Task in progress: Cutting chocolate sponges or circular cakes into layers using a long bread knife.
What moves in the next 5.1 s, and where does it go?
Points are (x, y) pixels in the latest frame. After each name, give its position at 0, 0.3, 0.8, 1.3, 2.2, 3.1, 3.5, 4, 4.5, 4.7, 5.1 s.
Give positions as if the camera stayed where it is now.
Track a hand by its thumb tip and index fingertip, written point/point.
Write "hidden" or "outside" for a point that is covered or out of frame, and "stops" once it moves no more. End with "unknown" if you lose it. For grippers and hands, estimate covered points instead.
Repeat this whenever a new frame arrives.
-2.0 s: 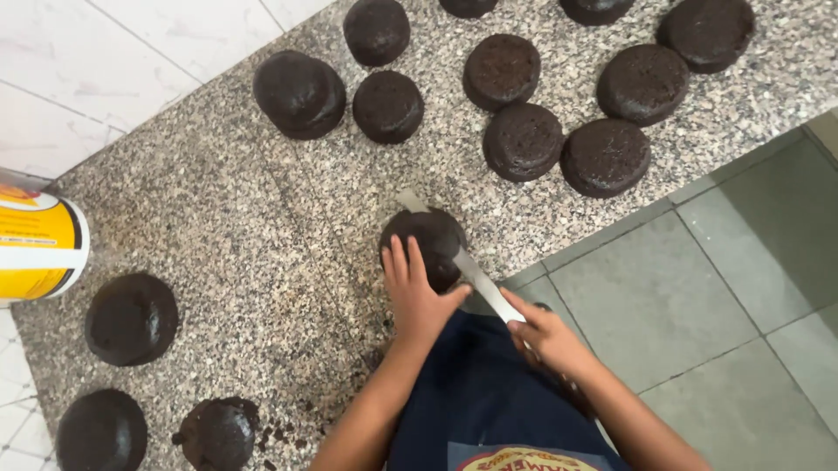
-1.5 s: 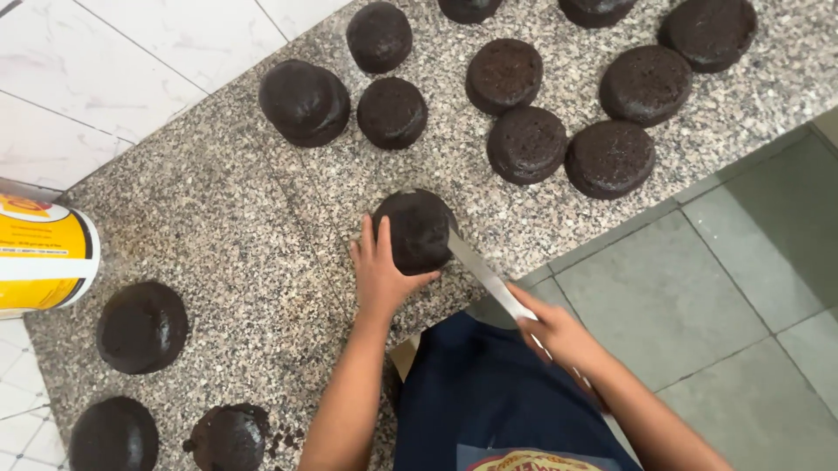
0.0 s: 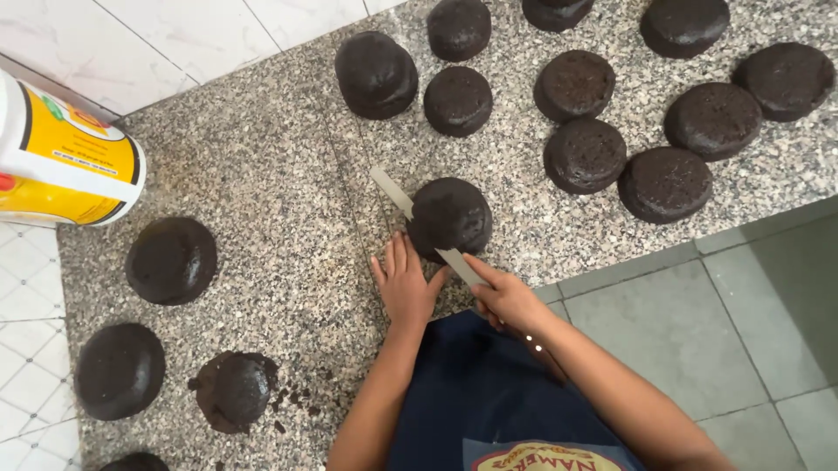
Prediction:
long bread knife: (461, 267) (483, 290) (413, 277) (578, 267) (539, 273) (508, 261) (505, 258) (495, 257) (499, 273) (507, 291) (523, 257)
round chocolate sponge cake: (449, 222) (450, 225) (440, 235) (457, 236) (451, 227) (447, 263) (445, 261) (445, 260) (444, 252) (443, 251) (453, 246)
thin glossy cake trimming: (449, 215) (449, 215) (437, 230) (248, 395) stops
left hand: (452, 268)/(405, 237) (453, 270)/(405, 239) (459, 261)/(401, 213) (433, 286)/(425, 259) (454, 207)/(437, 179) (465, 316)/(466, 256) (465, 311)/(465, 253) (464, 305)/(466, 254) (469, 294)/(462, 243) (472, 288)/(458, 241) (490, 305)/(470, 245)
right hand: (476, 292)/(466, 258) (501, 320)/(490, 286) (468, 334)/(451, 297) (586, 328)/(589, 287) (552, 312)/(550, 273) (530, 298)/(521, 271) (529, 296)/(520, 267) (522, 296)/(512, 268) (522, 306)/(510, 277) (533, 325)/(521, 295) (547, 293)/(535, 266)

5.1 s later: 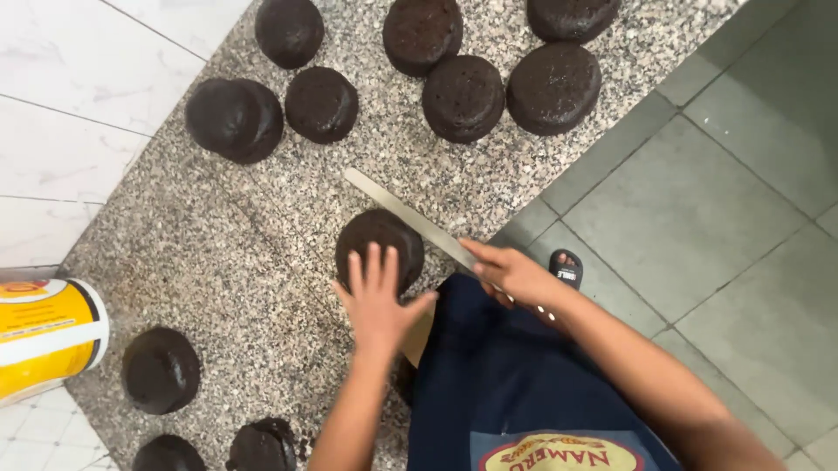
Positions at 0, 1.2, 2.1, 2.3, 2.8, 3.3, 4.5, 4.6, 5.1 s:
long bread knife: (443, 241) (450, 238) (469, 287) (459, 246) (486, 274) (472, 291) (422, 299) (423, 307) (442, 316)
round chocolate sponge cake: (380, 253) (385, 249) (376, 250) (383, 244) (381, 249) (377, 250) (389, 228) stops
chocolate sponge top layer: hidden hidden hidden hidden hidden hidden (394, 221) (399, 218) (319, 260)
left hand: (435, 297)/(390, 249) (436, 289)/(387, 241) (417, 272)/(370, 240) (452, 295)/(395, 253) (412, 283)/(369, 238) (418, 278)/(363, 238) (372, 235)/(333, 222) (375, 216)/(338, 206) (287, 268)/(283, 258)
right hand: (477, 269)/(461, 242) (483, 265)/(463, 237) (507, 308)/(486, 282) (495, 279)/(478, 252) (530, 301)/(505, 274) (510, 314)/(490, 288) (451, 311)/(429, 286) (460, 324)/(437, 298) (494, 341)/(469, 311)

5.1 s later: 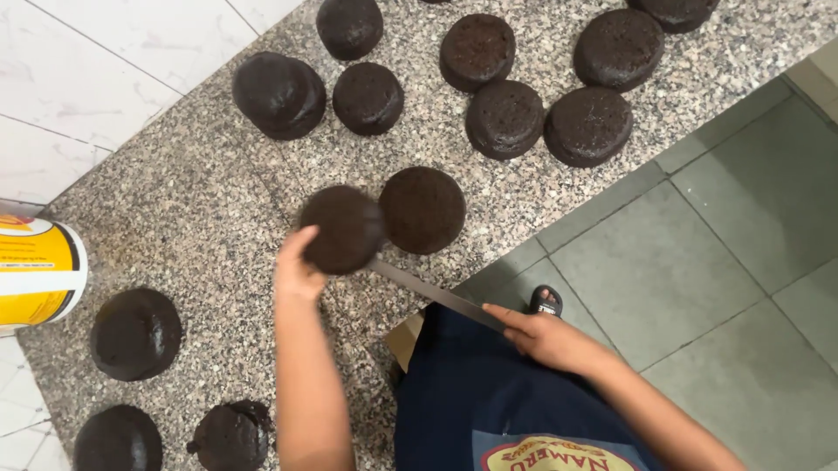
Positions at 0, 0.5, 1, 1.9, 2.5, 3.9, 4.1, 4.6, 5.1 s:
long bread knife: (458, 305) (531, 255) (478, 229) (497, 257) (483, 251) (485, 255) (503, 287) (509, 261) (485, 263)
round chocolate sponge cake: (422, 209) (430, 205) (414, 228) (415, 241) (417, 237) (424, 236) (425, 239) (417, 231) (416, 227)
chocolate sponge top layer: (340, 230) (301, 229) stops
left hand: (314, 229)/(310, 219) (448, 173)/(434, 150) (429, 243)/(402, 203) (439, 282)/(424, 231) (442, 275)/(426, 227) (453, 269)/(431, 225) (466, 272)/(431, 228) (444, 269)/(422, 218) (445, 262)/(419, 215)
right hand: (507, 337)/(485, 305) (557, 299)/(544, 263) (504, 267)/(495, 238) (532, 294)/(516, 265) (517, 288)/(503, 259) (518, 290)/(503, 260) (536, 325)/(523, 292) (542, 296)/(523, 266) (513, 292)/(497, 261)

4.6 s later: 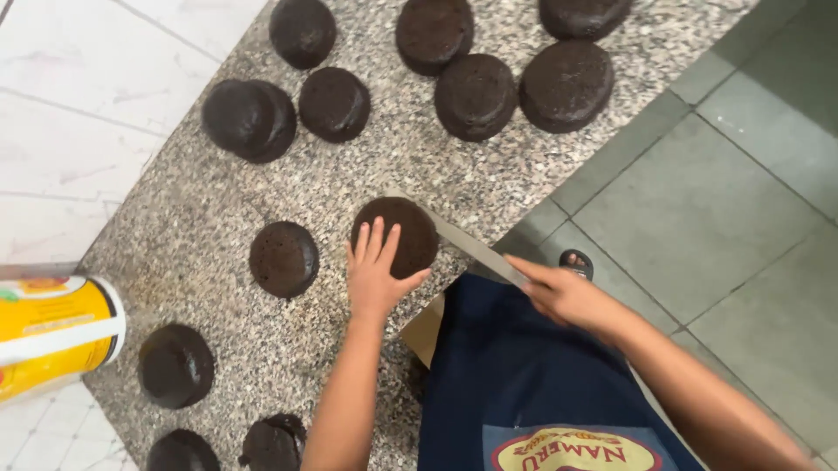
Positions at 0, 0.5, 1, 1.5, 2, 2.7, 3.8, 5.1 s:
long bread knife: (487, 256) (465, 262) (458, 211) (472, 243) (496, 262) (493, 262) (463, 293) (450, 283)
round chocolate sponge cake: (394, 239) (393, 236) (389, 222) (393, 227) (401, 225) (398, 229) (406, 220) (427, 230)
chocolate sponge top layer: (284, 259) (284, 259) (284, 259) (284, 259) (284, 259) (284, 259) (284, 259) (332, 306)
left hand: (428, 273)/(396, 225) (428, 265)/(393, 223) (443, 272)/(404, 223) (429, 266)/(398, 222) (457, 268)/(406, 222) (434, 267)/(396, 226) (428, 259)/(398, 228) (322, 291)/(282, 301)
right hand: (525, 287)/(503, 258) (497, 287)/(477, 257) (498, 244)/(482, 215) (514, 274)/(493, 246) (532, 297)/(515, 266) (530, 291)/(511, 261) (499, 316)/(479, 291) (501, 320)/(483, 289)

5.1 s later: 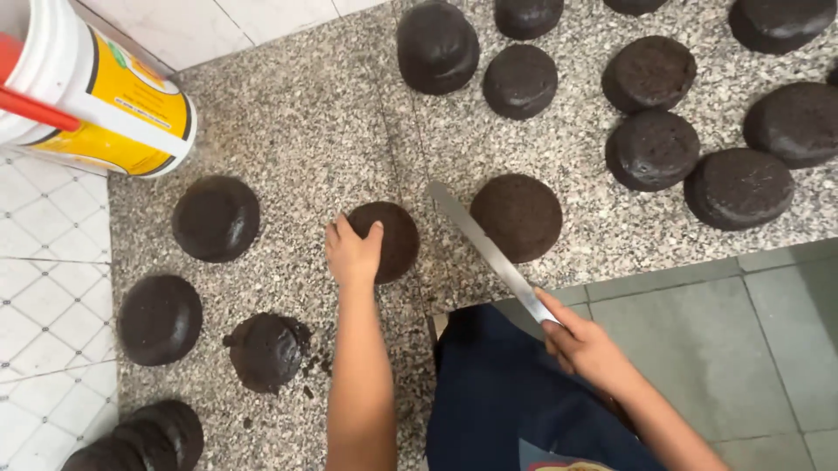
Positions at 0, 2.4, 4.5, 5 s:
long bread knife: (511, 275) hidden hidden (440, 172)
round chocolate sponge cake: (516, 217) outside outside (92, 467)
chocolate sponge top layer: (381, 242) outside outside (78, 470)
stack of sliced chocolate cakes: (138, 445) (138, 445) (156, 441) (133, 441)
left hand: (378, 223)/(334, 213) outside outside outside

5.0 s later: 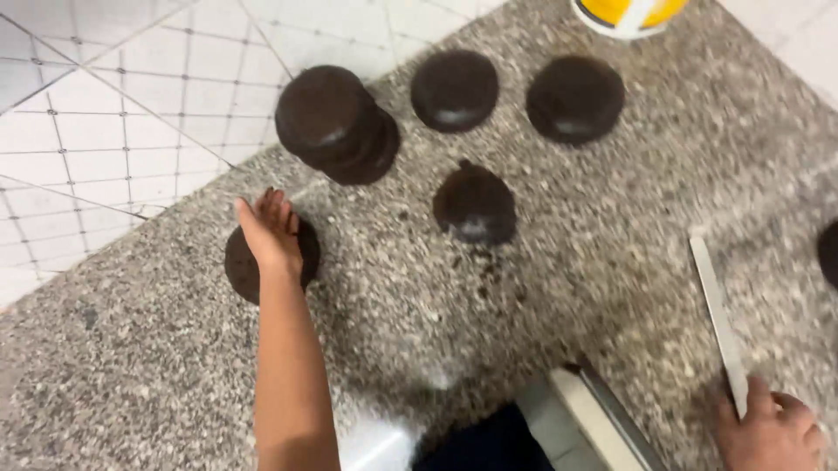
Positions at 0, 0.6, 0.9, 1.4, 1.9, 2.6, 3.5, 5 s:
long bread knife: (724, 334) (691, 250) stops
round chocolate sponge cake: (327, 120) (347, 129) (333, 127) (327, 108) (272, 139) (293, 114) (315, 114) (326, 123)
chocolate sponge top layer: (322, 110) (344, 120) (329, 122) (326, 102) (257, 140) (290, 109) (312, 108) (322, 116)
stack of sliced chocolate cakes: (356, 144) (366, 164) (359, 164) (350, 156) (319, 141) (336, 152) (336, 151) (349, 157)
left hand: (234, 199)/(265, 183) (280, 145)/(301, 125) (265, 152)/(297, 127) (250, 109)/(280, 102) (225, 158)/(248, 126) (209, 136)/(244, 120) (237, 110)/(255, 96) (322, 201)/(311, 196)
right hand: (709, 401)/(739, 376) (386, 69)/(368, 78) (369, 63)/(350, 75) (370, 60)/(342, 73) (269, 91)/(284, 78) (311, 57)/(302, 58) (343, 57)/(333, 55) (475, 178)/(470, 160)

